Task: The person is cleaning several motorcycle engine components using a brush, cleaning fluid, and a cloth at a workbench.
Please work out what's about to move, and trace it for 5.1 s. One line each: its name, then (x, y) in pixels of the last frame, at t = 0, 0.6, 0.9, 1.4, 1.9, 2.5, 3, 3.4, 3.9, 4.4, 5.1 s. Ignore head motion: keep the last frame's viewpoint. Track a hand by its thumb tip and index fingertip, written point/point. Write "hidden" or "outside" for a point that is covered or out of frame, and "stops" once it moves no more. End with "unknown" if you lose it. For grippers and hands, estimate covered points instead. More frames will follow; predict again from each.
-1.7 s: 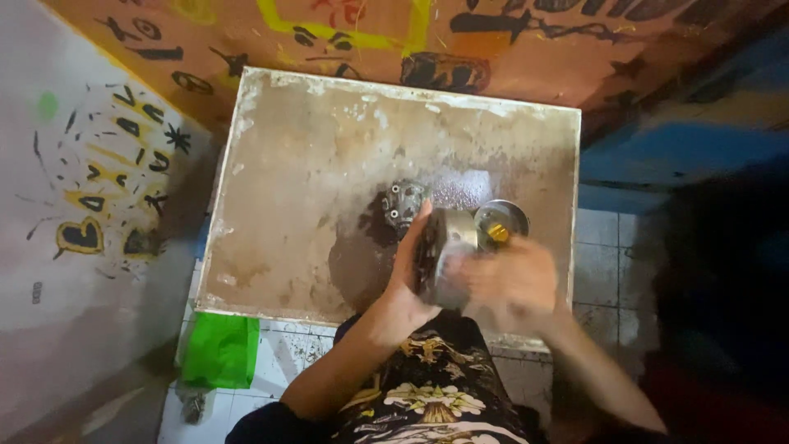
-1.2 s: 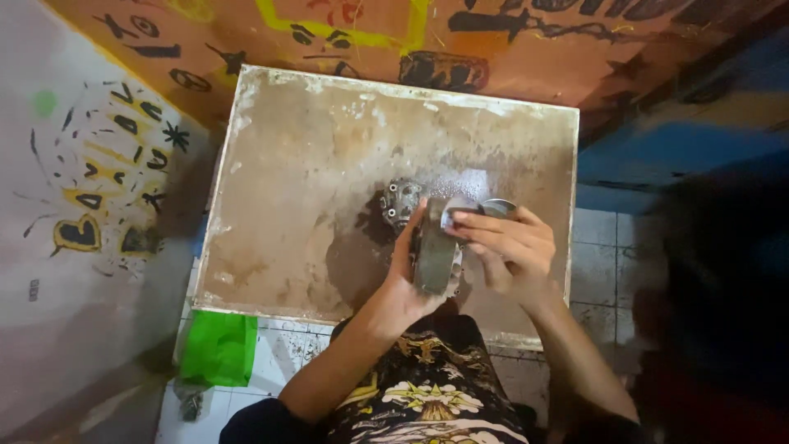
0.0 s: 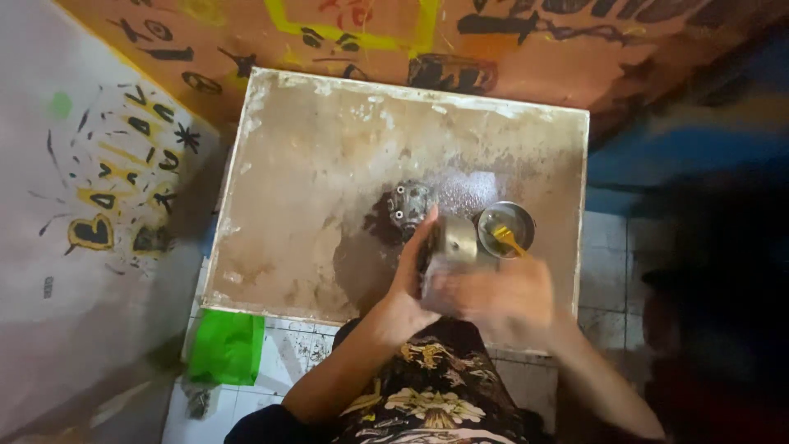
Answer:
round metal flywheel rotor: (449, 257) (446, 268) (450, 267) (440, 274) (448, 254) (445, 234) (450, 237) (453, 230) (453, 229) (450, 232) (457, 226)
small grey scrubbing pad: (439, 286) (449, 276) (438, 290) (453, 248) (459, 226) (443, 246) (457, 215) (427, 284) (438, 251) (450, 236) (446, 238)
left hand: (427, 209)/(463, 237) (426, 215)/(469, 240) (423, 217)/(463, 240) (421, 216)/(446, 224) (418, 208)/(468, 220) (420, 212)/(461, 229) (427, 214)/(460, 231) (429, 209)/(462, 223) (430, 217)/(464, 236) (428, 209)/(469, 225) (423, 204)/(462, 220)
right hand: (465, 285)/(453, 279) (474, 285)/(464, 281) (464, 294)/(451, 288) (473, 290)/(456, 292) (470, 278)/(455, 270) (465, 283)/(456, 276) (470, 257)/(457, 254) (453, 280)/(441, 281) (469, 265)/(454, 265) (480, 267)/(472, 258) (448, 267)/(450, 260)

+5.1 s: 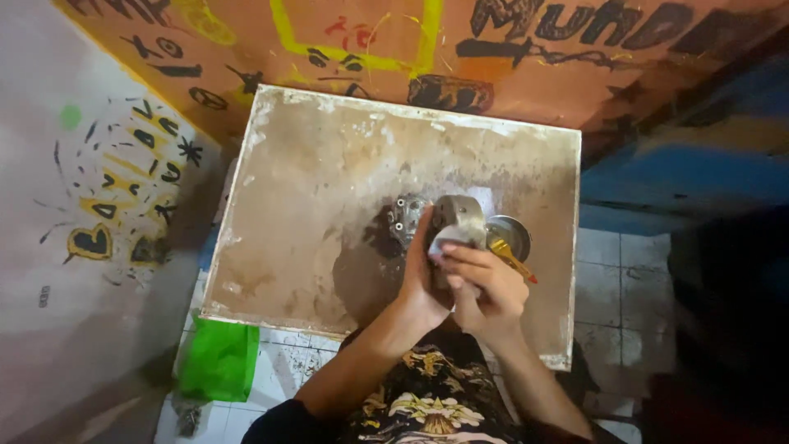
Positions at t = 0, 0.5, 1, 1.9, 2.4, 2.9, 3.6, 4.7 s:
round metal flywheel rotor: (456, 232) (445, 259) (431, 258) (439, 271) (445, 283) (449, 265) (442, 267) (428, 274)
small grey scrubbing pad: (446, 243) (458, 208) (437, 248) (427, 277) (452, 250) (436, 278) hidden (429, 233)
left hand: (424, 210)/(461, 225) (419, 211)/(457, 218) (413, 228)/(447, 245) (418, 258)/(449, 270) (426, 251)/(452, 258) (424, 248)/(455, 265) (423, 242)/(452, 251) (412, 239)/(438, 242)
right hand: (448, 271)/(450, 264) (479, 226)/(470, 223) (451, 276)/(448, 277) (440, 293)/(431, 292) (459, 278)/(450, 282) (454, 283)/(444, 278) (434, 293)/(424, 296) (444, 261)/(434, 252)

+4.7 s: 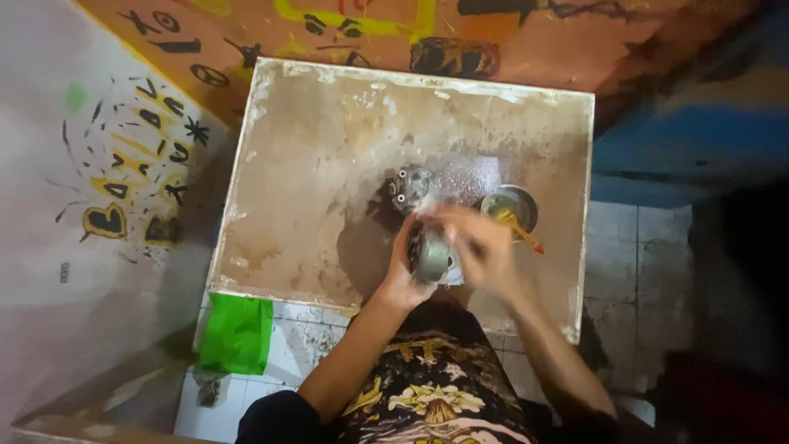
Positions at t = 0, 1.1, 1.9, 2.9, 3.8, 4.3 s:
round metal flywheel rotor: (429, 250) (440, 224) (425, 212) (434, 218) (433, 242) (434, 238)
small grey scrubbing pad: (427, 208) (479, 207) (437, 195) (433, 200) (422, 209) (425, 201)
left hand: (412, 215)/(439, 217) (397, 210)/(401, 174) (384, 191)/(414, 154) (399, 192)/(428, 155) (397, 210)/(427, 177) (397, 205)/(429, 170)
right hand: (443, 237)/(433, 228) (474, 221)/(478, 197) (445, 233)/(431, 214) (447, 239)/(429, 221) (456, 223)/(436, 207) (459, 229)/(434, 215)

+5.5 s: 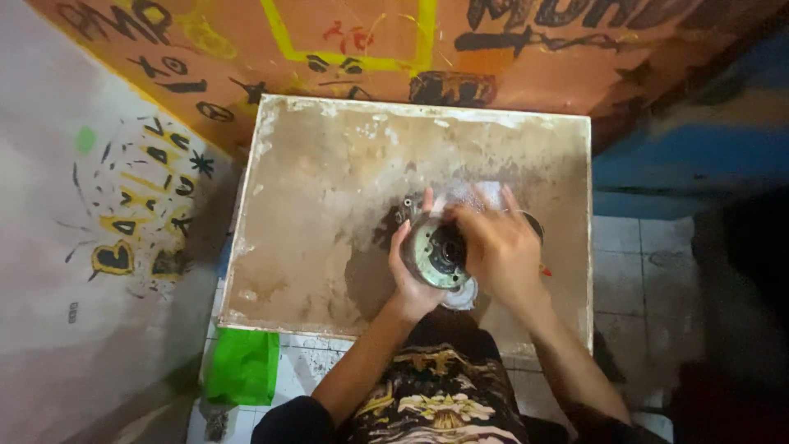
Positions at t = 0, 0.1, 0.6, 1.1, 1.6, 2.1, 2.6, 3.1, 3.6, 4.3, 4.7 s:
round metal flywheel rotor: (441, 253) (437, 246) (434, 247) (426, 242) (430, 224) (428, 226) (433, 222) (429, 223) (432, 229) (435, 231) (426, 236)
small grey scrubbing pad: (422, 226) (422, 226) (427, 233) (438, 234) (430, 252) (440, 250) (429, 273) (453, 228) (458, 214) (420, 257) (448, 216)
left hand: (404, 223)/(431, 190) (401, 220)/(431, 182) (398, 218)/(433, 184) (385, 216)/(422, 181) (387, 203)/(421, 169) (385, 205)/(420, 174) (390, 204)/(424, 172) (385, 205)/(416, 170) (388, 207)/(421, 175) (390, 208)/(424, 177) (383, 214)/(415, 184)
right hand: (465, 242)/(447, 221) (456, 246)/(440, 232) (472, 243)/(448, 229) (470, 239)/(455, 232) (460, 259)/(449, 244) (461, 253)/(456, 244) (448, 276)/(435, 272) (472, 255)/(453, 246) (468, 246)/(451, 231) (457, 266)/(438, 256) (456, 248)/(445, 241)

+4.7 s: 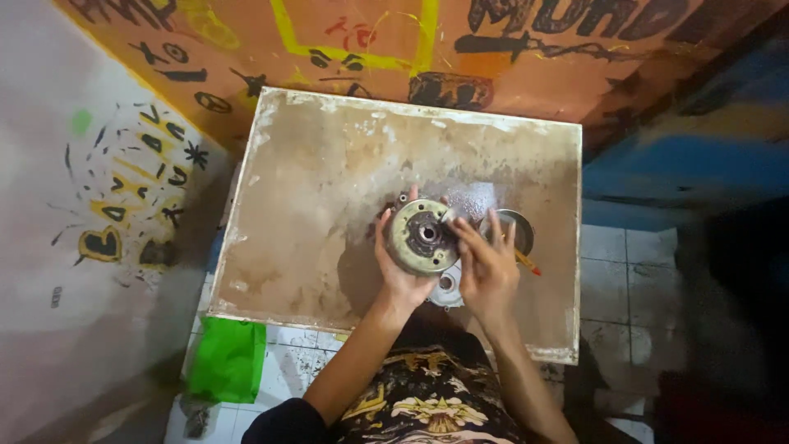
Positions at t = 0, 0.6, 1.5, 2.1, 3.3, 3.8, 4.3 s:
round metal flywheel rotor: (425, 237) (428, 230) (437, 244) (423, 240) (418, 221) (424, 222) (424, 230)
small grey scrubbing pad: (448, 217) (456, 222) (453, 239) (426, 241) (424, 240) (423, 247) (440, 211)
left hand: (383, 214)/(416, 185) (385, 209)/(414, 190) (407, 203)/(440, 204) (404, 198)/(438, 204) (397, 208)/(430, 202) (405, 203)/(434, 203) (414, 201)/(439, 204)
right hand: (455, 250)/(445, 242) (460, 263)/(450, 249) (465, 262)/(457, 254) (444, 256)/(434, 241) (446, 258)/(430, 254) (443, 256)/(434, 245) (451, 237)/(439, 227)

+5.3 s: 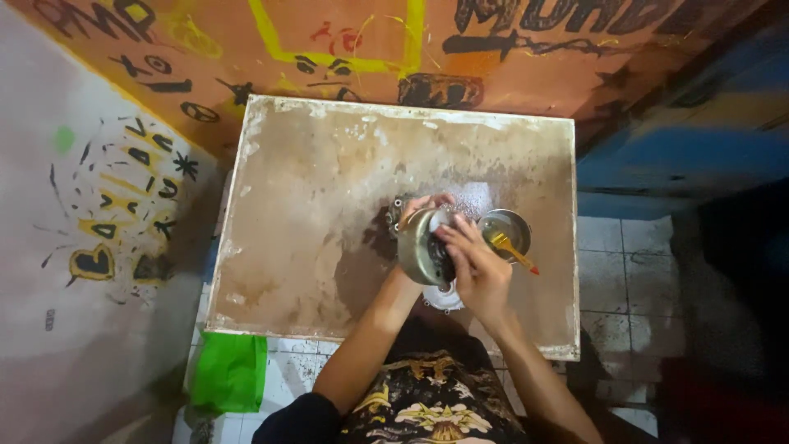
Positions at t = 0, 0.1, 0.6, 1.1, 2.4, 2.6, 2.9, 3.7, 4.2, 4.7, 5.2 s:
round metal flywheel rotor: (429, 245) (431, 240) (434, 230) (436, 242) (426, 237) (431, 236) (435, 217) (448, 235) (442, 233) (436, 228) (438, 224)
small grey scrubbing pad: (441, 222) (445, 215) (455, 216) hidden (430, 217) (425, 220) (418, 224) (448, 214) (452, 229) (450, 223) (452, 229)
left hand: (425, 196)/(446, 200) (421, 196)/(443, 195) (392, 199)/(426, 210) (376, 217)/(428, 199) (382, 220)/(412, 187) (392, 215)/(418, 188) (390, 201)/(414, 174) (404, 213)/(433, 188) (397, 212)/(424, 186) (390, 210)/(415, 184) (404, 197)/(425, 177)
right hand: (455, 239)/(446, 227) (450, 245)/(446, 230) (438, 261)/(458, 227) (485, 244)/(461, 233) (438, 224)/(443, 215) (434, 223)/(439, 218) (425, 243)/(428, 233) (458, 236)/(457, 221) (467, 235)/(465, 228) (467, 243)/(469, 219) (474, 256)/(455, 225)

